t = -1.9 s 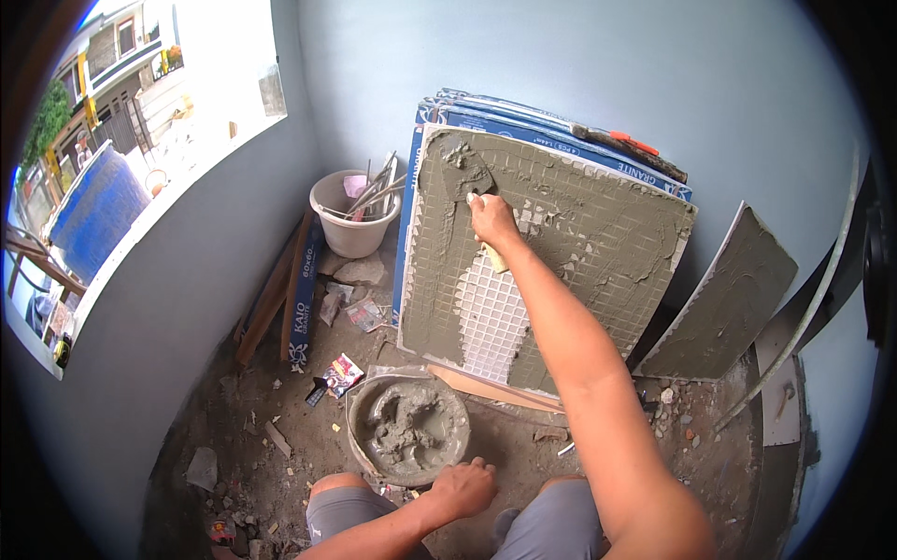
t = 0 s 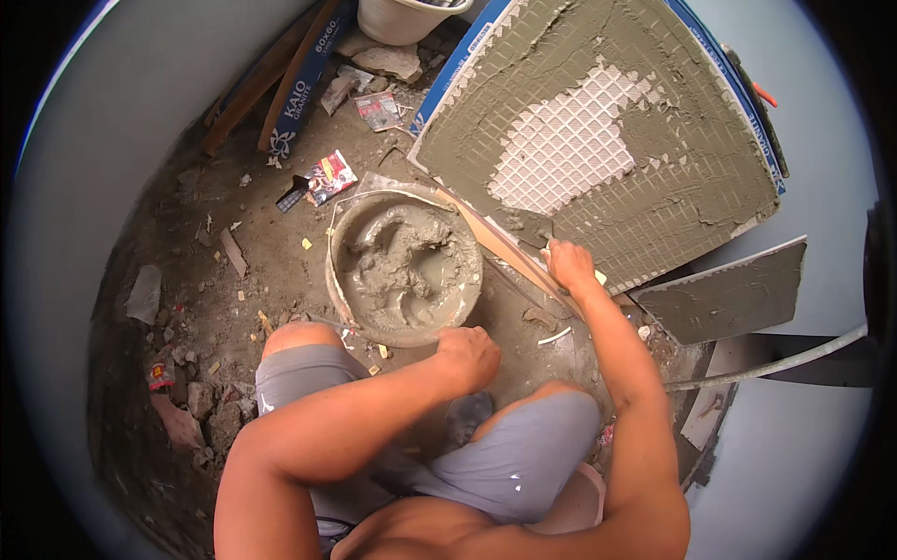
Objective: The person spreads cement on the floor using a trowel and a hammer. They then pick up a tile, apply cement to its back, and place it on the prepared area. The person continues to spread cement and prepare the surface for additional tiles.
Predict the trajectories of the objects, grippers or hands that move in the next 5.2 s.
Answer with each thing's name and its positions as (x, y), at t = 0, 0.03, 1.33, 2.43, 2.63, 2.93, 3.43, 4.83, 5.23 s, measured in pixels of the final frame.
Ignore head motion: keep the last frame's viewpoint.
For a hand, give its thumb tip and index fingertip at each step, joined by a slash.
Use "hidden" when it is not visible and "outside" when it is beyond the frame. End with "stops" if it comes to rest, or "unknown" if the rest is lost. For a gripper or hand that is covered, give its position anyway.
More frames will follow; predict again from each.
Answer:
steel trowel with pale wooden handle: (540, 235) (543, 238) (696, 257) (605, 321) (600, 313) (601, 279) (564, 201) (562, 217) (573, 196)
left hand: (475, 363)/(474, 357) (475, 363)/(474, 357) (480, 378)/(468, 361) (478, 400)/(474, 384) (474, 395)/(470, 383) (472, 392)/(470, 381) (481, 388)/(479, 376) stops
right hand: (545, 252)/(555, 251) (548, 257)/(558, 255) (696, 270)/(682, 269) (599, 347)/(606, 336) (596, 341)/(603, 330) (609, 305)/(618, 291) (573, 238)/(582, 224) (569, 256)/(580, 244) (592, 218)/(600, 211)

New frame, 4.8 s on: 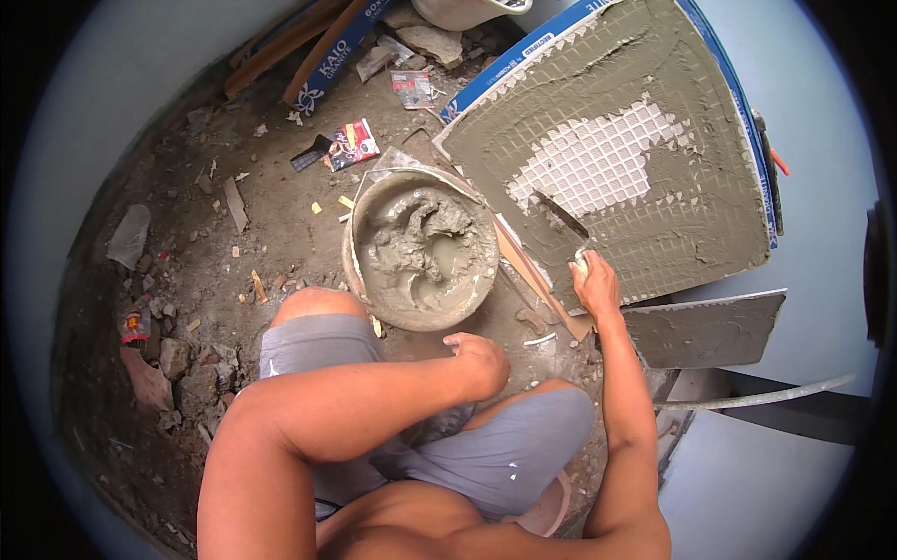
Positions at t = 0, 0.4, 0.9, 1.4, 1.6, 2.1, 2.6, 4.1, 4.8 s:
steel trowel with pale wooden handle: (572, 228) (585, 211) (569, 205) (573, 169) (635, 151) (568, 235) (579, 208) (489, 233) (632, 218)
right hand: (573, 266)/(584, 256) (599, 234)/(606, 229) (581, 234)/(585, 232) (580, 204)/(594, 192) (637, 187)/(648, 184) (576, 272)/(586, 261) (588, 245)/(600, 232) (524, 254)/(527, 237) (636, 253)/(644, 246)

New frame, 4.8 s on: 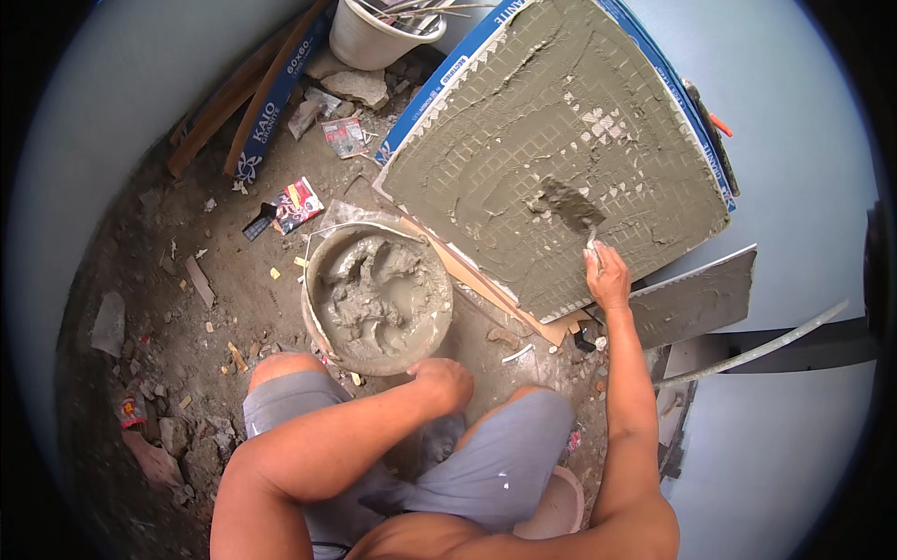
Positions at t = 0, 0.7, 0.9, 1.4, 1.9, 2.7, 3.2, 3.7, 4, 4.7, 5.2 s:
steel trowel with pale wooden handle: (580, 217) (588, 216) (628, 234) (609, 145) (642, 246) (679, 187) (476, 298) (509, 338) (432, 329) (648, 264) (579, 315)
left hand: (450, 401)/(450, 390) (451, 396)/(445, 393) (461, 400)/(445, 395) (453, 395)/(432, 390) (456, 396)/(437, 391) (454, 395)/(436, 386) (454, 412)/(437, 402) (441, 426)/(430, 425) (438, 435)/(427, 428) (427, 435)/(413, 426) (436, 438)/(425, 425)
right hand: (591, 250)/(599, 242) (596, 245)/(592, 245) (623, 260)/(626, 256) (600, 175)/(609, 172) (630, 261)/(619, 261) (672, 209)/(668, 213) (510, 318)/(502, 324) (538, 356)/(543, 349) (468, 339)/(474, 327) (642, 296)/(641, 296) (582, 337)/(588, 331)

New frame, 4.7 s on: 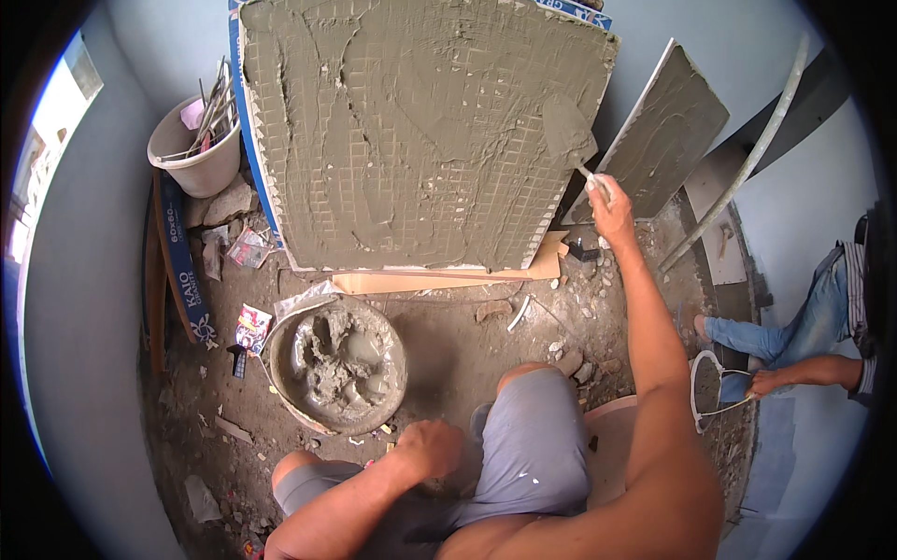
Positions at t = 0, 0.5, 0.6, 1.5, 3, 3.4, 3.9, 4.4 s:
steel trowel with pale wooden handle: (575, 147) (556, 239) (557, 243) (565, 233) (455, 325) (668, 420) (774, 365) (717, 427)
left hand: (455, 452)/(443, 449) (463, 452)/(451, 443) (466, 454)/(453, 445) (460, 448)/(445, 440) (462, 473)/(457, 470) (417, 481)/(407, 478) (343, 234)/(349, 287) (297, 195)/(290, 226)
right hand: (590, 184)/(593, 183) (572, 257)/(576, 246) (571, 263)/(574, 252) (583, 261)/(590, 249) (488, 315)/(483, 307) (662, 453)/(668, 446) (785, 367)/(769, 396) (730, 435)/(700, 461)

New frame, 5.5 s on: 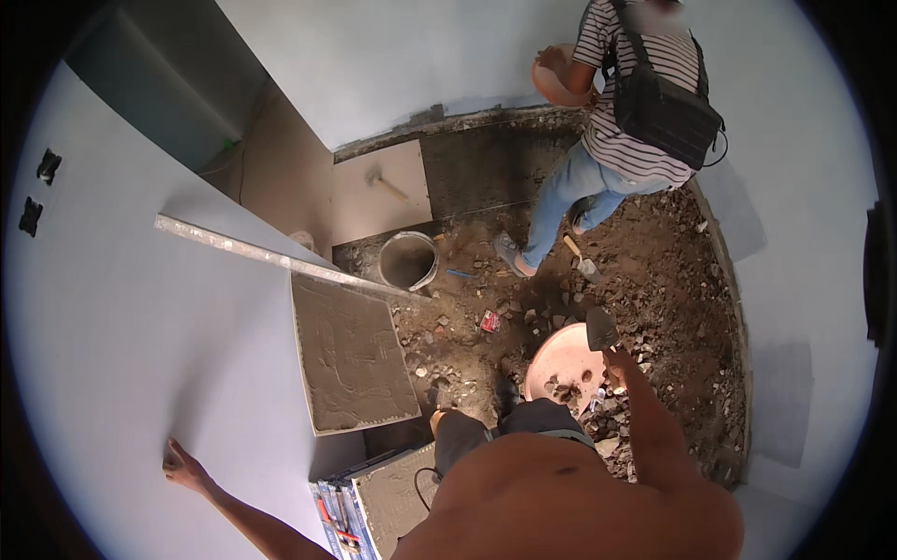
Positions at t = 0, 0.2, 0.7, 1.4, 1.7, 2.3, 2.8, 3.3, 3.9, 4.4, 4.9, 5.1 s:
steel trowel with pale wooden handle: (604, 339) (615, 355) (594, 333) (600, 317) (608, 332) (606, 360) (623, 288) (602, 219) (584, 161) (558, 168) (545, 152) (535, 136)
left hand: (166, 438)/(168, 453) (174, 440)/(171, 463) (166, 450)/(171, 481) (355, 327)/(350, 333) (440, 291)/(427, 292) (468, 276)/(453, 275) (453, 244)/(440, 248) (474, 166)/(465, 170) (496, 201)/(492, 200) (482, 188)/(477, 184) (480, 184)/(472, 178) (477, 185)/(469, 179)
right hand: (601, 346)/(601, 362) (611, 359)/(609, 375) (593, 331)/(590, 343) (606, 325)/(606, 338) (604, 333)/(597, 353) (606, 362)/(598, 378) (622, 296)/(618, 310) (598, 229)/(607, 241) (579, 171)/(587, 178) (557, 168)/(562, 176) (549, 154)/(555, 161) (541, 140)/(547, 144)

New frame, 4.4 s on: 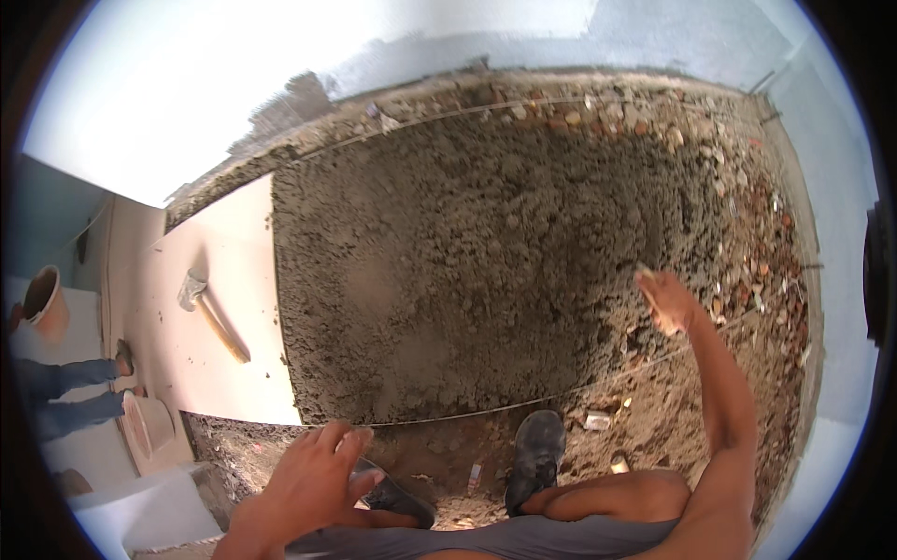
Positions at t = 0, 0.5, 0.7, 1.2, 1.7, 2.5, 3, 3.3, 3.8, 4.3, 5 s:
steel trowel with pale wooden handle: (639, 270) (616, 225) (587, 162) (565, 125) (506, 99) (504, 134) (583, 220) (537, 237) (422, 121) (393, 140) (485, 131)
left hand: (382, 480)/(368, 437) (368, 487)/(342, 445) (356, 488)/(328, 448) (341, 498)/(312, 456) (333, 502)/(306, 464) (344, 496)/(321, 458) (338, 496)/(315, 457) (346, 509)/(322, 469) (345, 515)/(317, 481) (339, 504)/(313, 472) (331, 506)/(305, 472)
right hand: (638, 272)/(647, 298) (629, 236)/(642, 259) (609, 179)/(621, 192) (579, 148)/(588, 134) (523, 133)/(534, 128) (535, 152)/(549, 153) (599, 252)/(613, 266) (556, 251)/(573, 268) (460, 141)/(467, 127) (417, 146)/(424, 143) (515, 152)/(519, 142)

